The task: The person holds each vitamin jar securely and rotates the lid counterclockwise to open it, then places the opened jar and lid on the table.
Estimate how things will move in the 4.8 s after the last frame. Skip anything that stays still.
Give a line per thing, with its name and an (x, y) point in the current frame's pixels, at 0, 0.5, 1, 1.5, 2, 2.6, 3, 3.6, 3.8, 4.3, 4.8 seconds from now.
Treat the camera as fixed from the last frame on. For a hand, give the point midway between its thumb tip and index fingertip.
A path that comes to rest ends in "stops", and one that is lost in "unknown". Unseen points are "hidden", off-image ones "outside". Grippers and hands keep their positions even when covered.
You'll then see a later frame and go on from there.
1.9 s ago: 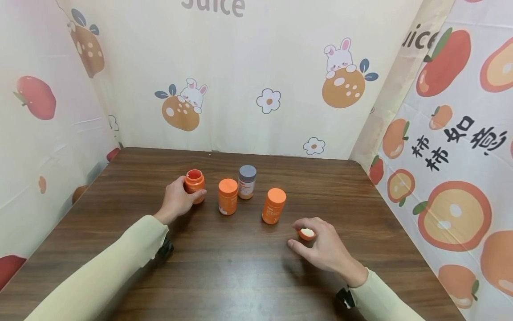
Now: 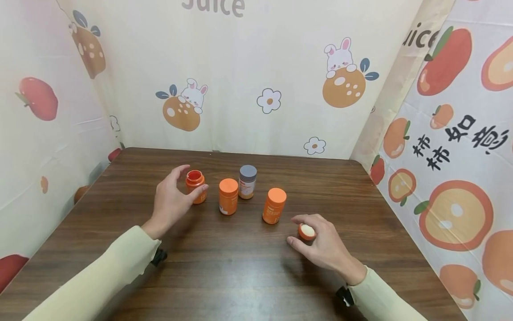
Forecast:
left hand: (196, 177) (202, 183) (212, 194) (221, 201) (224, 202) (226, 200) (227, 197) (229, 198) (230, 198) (229, 197) (226, 205)
right hand: (289, 232) (287, 232) (282, 235) (278, 244) (273, 253) (273, 255) (272, 254) stops

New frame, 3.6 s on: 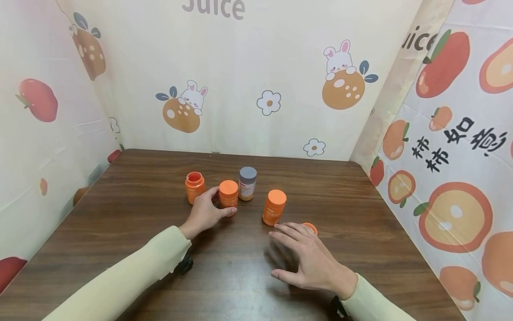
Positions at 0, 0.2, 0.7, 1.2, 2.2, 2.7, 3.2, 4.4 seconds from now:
orange vitamin jar: (228, 202) (229, 202) (227, 201) (226, 210) (228, 225) (231, 231) (233, 236) (241, 250)
orange jar lid: (228, 188) (228, 188) (227, 187) (227, 195) (232, 213) (236, 220) (242, 228) (255, 242)
left hand: (229, 199) (230, 200) (229, 199) (226, 207) (231, 225) (234, 233) (238, 240) (248, 255)
right hand: (270, 256) (270, 256) (270, 255) (269, 255) (267, 255) (262, 250) (260, 245) (253, 245)

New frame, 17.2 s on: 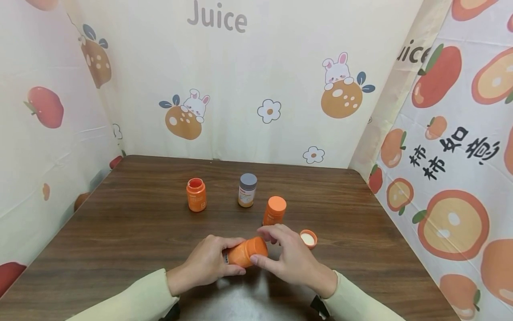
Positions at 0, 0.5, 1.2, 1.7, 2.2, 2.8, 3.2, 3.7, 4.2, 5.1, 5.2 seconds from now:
orange jar lid: (258, 247) (258, 247) (259, 249) (259, 247) (260, 247) (260, 247) (262, 246) (267, 244) (274, 242) (288, 237) (290, 236)
right hand: (254, 248) (254, 251) (255, 252) (253, 247) (253, 251) (254, 250) (256, 250) (263, 249) (271, 245) (285, 242) (287, 240)

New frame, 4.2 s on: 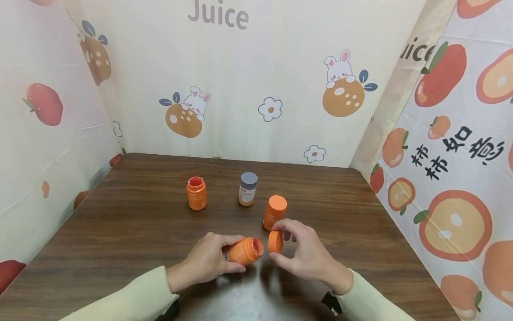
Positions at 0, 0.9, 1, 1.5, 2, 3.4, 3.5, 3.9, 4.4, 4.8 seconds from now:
orange vitamin jar: (244, 251) (244, 250) (243, 249) (243, 247) (241, 244) (237, 239) (236, 238) (232, 237) (231, 236) (228, 234)
orange jar lid: (275, 242) (288, 237) (290, 236) (298, 231) (301, 224) (304, 213) (303, 212) (304, 214) stops
left hand: (246, 258) (244, 254) (244, 254) (244, 253) (242, 250) (239, 246) (238, 245) (236, 244) (235, 243) (230, 240)
right hand: (272, 245) (286, 241) (288, 240) (296, 235) (301, 227) (307, 214) (306, 215) (306, 215) (307, 219) (308, 219)

